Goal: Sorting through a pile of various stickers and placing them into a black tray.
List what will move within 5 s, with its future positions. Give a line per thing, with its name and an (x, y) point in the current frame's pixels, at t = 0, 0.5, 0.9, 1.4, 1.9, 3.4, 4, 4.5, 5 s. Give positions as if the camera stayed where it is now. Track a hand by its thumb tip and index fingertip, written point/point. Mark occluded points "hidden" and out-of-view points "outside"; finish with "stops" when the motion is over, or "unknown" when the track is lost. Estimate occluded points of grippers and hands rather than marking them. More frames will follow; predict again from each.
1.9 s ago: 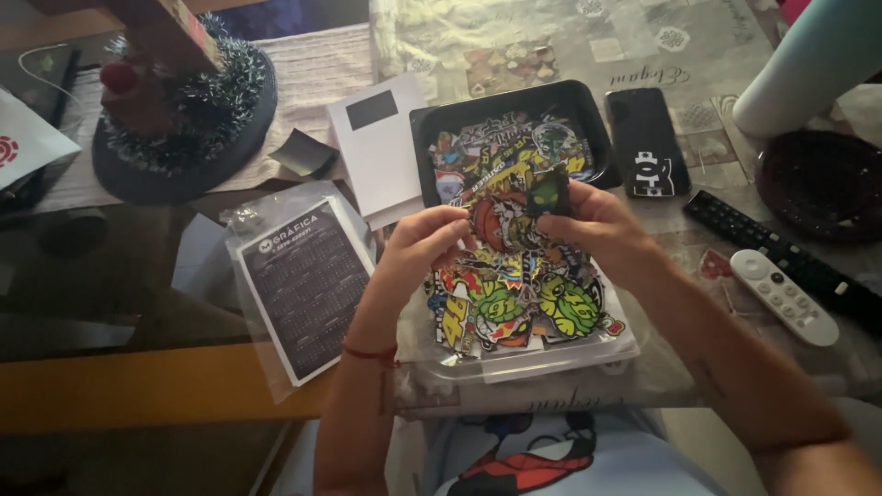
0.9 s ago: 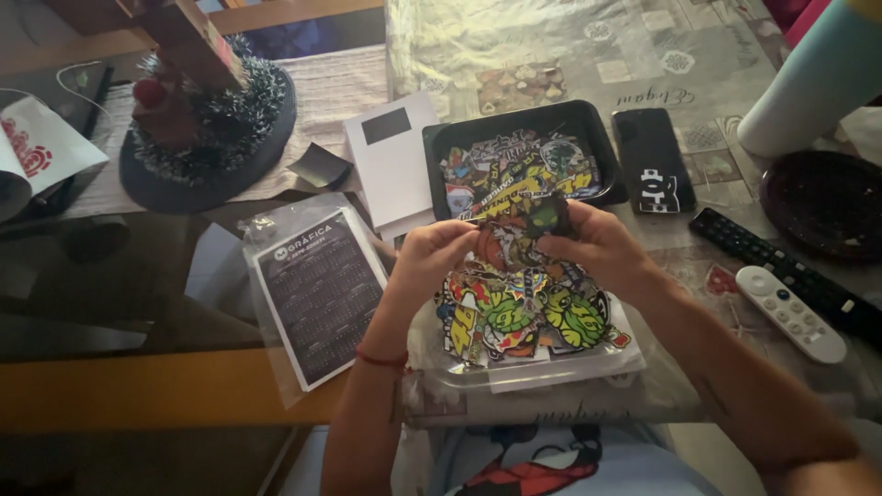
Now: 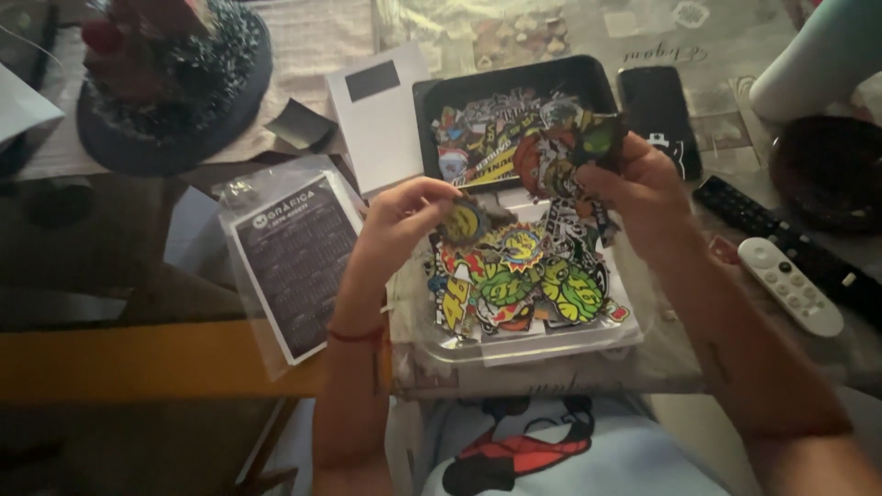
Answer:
bunch of assorted stickers: (571, 165) (575, 166) (566, 171) (545, 186) (583, 153) (577, 168) stops
yellow and blue sun sticker: (462, 223) (463, 239) (457, 301) stops
narrow black and white lettered sticker: hidden hidden hidden hidden (506, 234) (469, 246) hidden hidden hidden
orange-haired Powerpuff Girl sticker: hidden hidden hidden hidden hidden (484, 206) (471, 245) (464, 219) (470, 233)
left hand: (453, 206)/(461, 191) (461, 225)/(469, 208) (473, 277)/(477, 269) (521, 262)/(522, 256) (483, 266)/(483, 262) (463, 203)/(464, 198) (460, 231)/(460, 219) (448, 202)/(453, 187) (454, 211)/(469, 196)
right hand: (572, 181)/(581, 157) (574, 177)/(580, 151) (561, 185)/(567, 157) (548, 203)/(553, 174) (582, 170)/(593, 149) (569, 181)/(578, 162) (562, 185)/(567, 161) stops

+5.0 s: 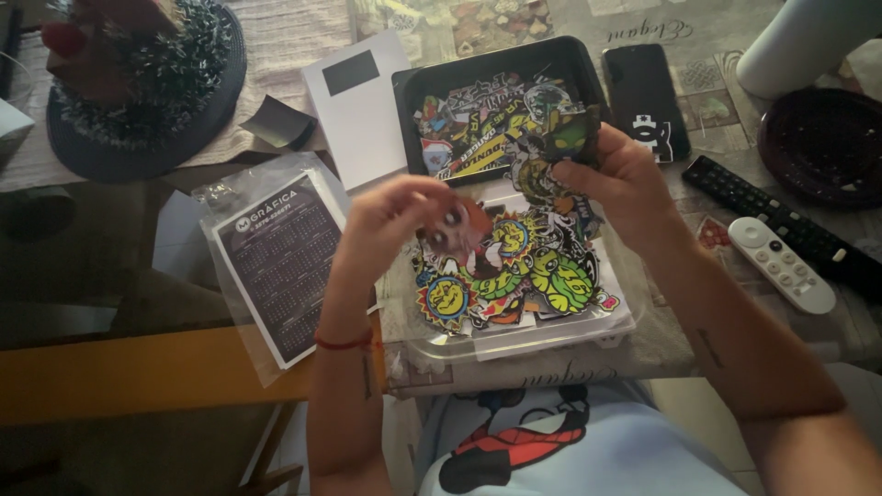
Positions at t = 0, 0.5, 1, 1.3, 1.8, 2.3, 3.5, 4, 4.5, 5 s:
bunch of assorted stickers: (557, 158) (546, 169) (530, 180) (527, 184) (517, 207) (512, 200) (468, 198) (432, 179) stops
orange-haired Powerpuff Girl sticker: (453, 227) (478, 294) stops
blue Michelin sticker: hidden hidden hidden hidden hidden hidden hidden (511, 214) (500, 257) (508, 233)
left hand: (436, 206)/(450, 189) (480, 257)/(483, 261) (480, 250)/(484, 248) (477, 246)/(482, 242) (479, 223)/(482, 215) (468, 212)/(472, 213) (463, 210)/(462, 202) (424, 186)/(424, 181) stops
right hand: (549, 171)/(553, 146) (539, 185)/(542, 160) (533, 195)/(534, 176) (529, 196)/(532, 179) (516, 221)/(517, 218) (522, 210)/(524, 203) (536, 236)/(513, 200) (552, 220)/(532, 210) (538, 253)/(532, 252) (545, 241)/(545, 228)

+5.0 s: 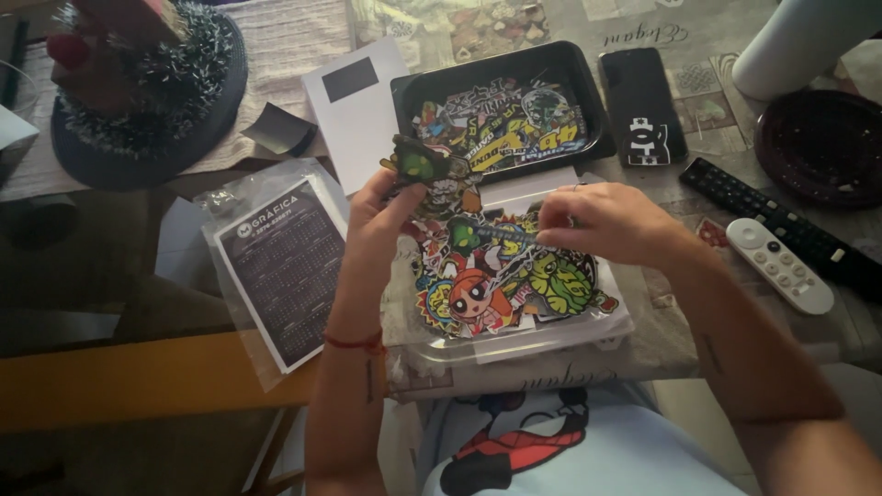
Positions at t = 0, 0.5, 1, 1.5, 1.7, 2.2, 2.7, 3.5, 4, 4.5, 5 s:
bunch of assorted stickers: (433, 179) (488, 229) (458, 206) (445, 184) (446, 184) (465, 200) (485, 222) (474, 207) (460, 193) stops
black-haired Powerpuff Girl sticker: hidden hidden (529, 208) (536, 208) (537, 207) (550, 254) stops
Marlboro sticker: hidden hidden hidden hidden hidden hidden hidden (521, 182) (533, 182) (538, 216) (535, 229)
left hand: (424, 187)/(424, 178) (483, 239)/(490, 225) (446, 210)/(458, 199) (435, 194)/(441, 183) (435, 195)/(441, 184) (456, 210)/(459, 190) (474, 230)/(482, 207) (465, 217)/(469, 196) (453, 202)/(453, 188) (448, 199)/(449, 191) (455, 202)/(453, 192)
right hand: (543, 242)/(544, 229) (525, 219)/(508, 221) (550, 202)/(544, 215) (553, 200)/(544, 201) (553, 202)/(541, 195) (547, 219)/(549, 207) (529, 243)/(523, 244) (560, 202)/(555, 206) (577, 191)/(577, 198) (577, 209)/(584, 215) (574, 213)/(582, 206)

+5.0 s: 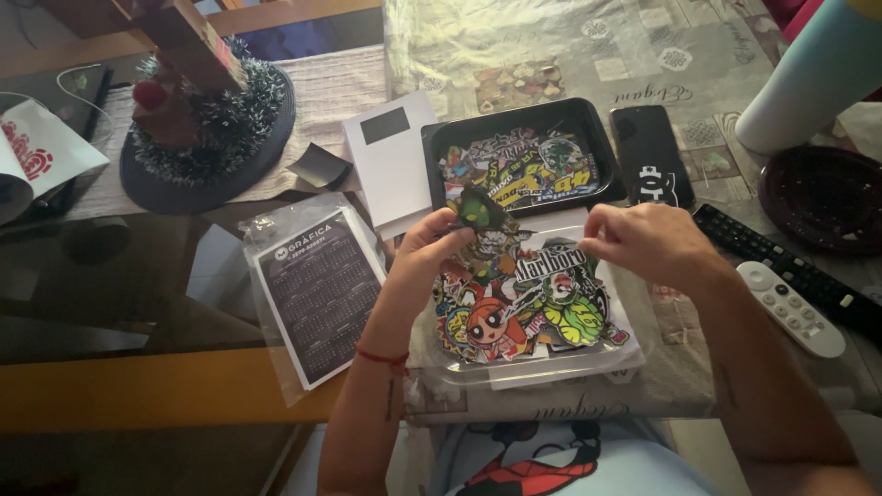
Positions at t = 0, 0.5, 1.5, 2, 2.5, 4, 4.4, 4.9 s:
bunch of assorted stickers: (482, 226) (507, 243) (508, 249) (508, 251) (511, 259) (506, 261) (506, 263) (483, 250)
left hand: (475, 233)/(474, 224) (494, 252)/(495, 240) (498, 258)/(504, 239) (499, 258)/(506, 240) (497, 262)/(505, 245) (500, 261)/(504, 246) (500, 262)/(506, 249) (470, 251)/(477, 233)
right hand: (585, 249)/(593, 243) (547, 253)/(526, 250) (541, 264)/(525, 260) (540, 253)/(518, 254) (545, 254)/(522, 260) (546, 255)/(531, 233) (538, 264)/(529, 240) (560, 237)/(552, 222)

